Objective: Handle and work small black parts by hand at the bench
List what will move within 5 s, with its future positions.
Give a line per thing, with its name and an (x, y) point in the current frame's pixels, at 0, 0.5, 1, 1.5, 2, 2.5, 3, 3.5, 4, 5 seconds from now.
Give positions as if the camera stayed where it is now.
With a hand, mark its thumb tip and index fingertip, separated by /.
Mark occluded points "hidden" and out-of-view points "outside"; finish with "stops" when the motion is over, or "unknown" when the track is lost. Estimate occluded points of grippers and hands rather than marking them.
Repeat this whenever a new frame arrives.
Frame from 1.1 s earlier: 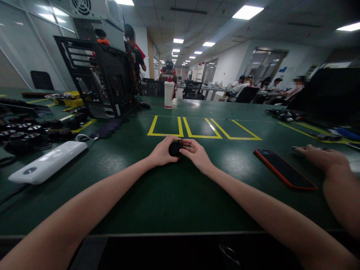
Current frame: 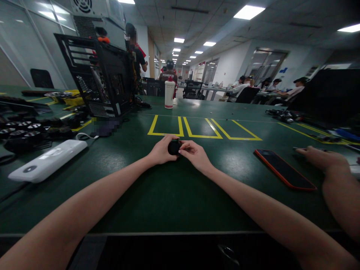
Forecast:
right hand: (181, 152)/(182, 150) (180, 152)/(180, 143) stops

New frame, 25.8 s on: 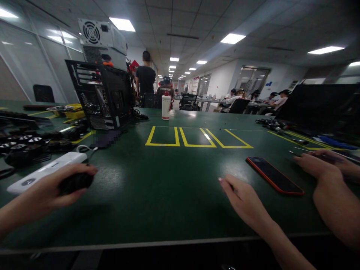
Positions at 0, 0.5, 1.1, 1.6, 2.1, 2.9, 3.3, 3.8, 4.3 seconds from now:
small black plastic part: (76, 182) (174, 155) stops
left hand: (82, 186)/(95, 173) (177, 160)/(180, 149) (177, 165)/(177, 148) stops
right hand: (222, 181)/(227, 194) (178, 152)/(175, 150) (177, 159)/(175, 150) stops

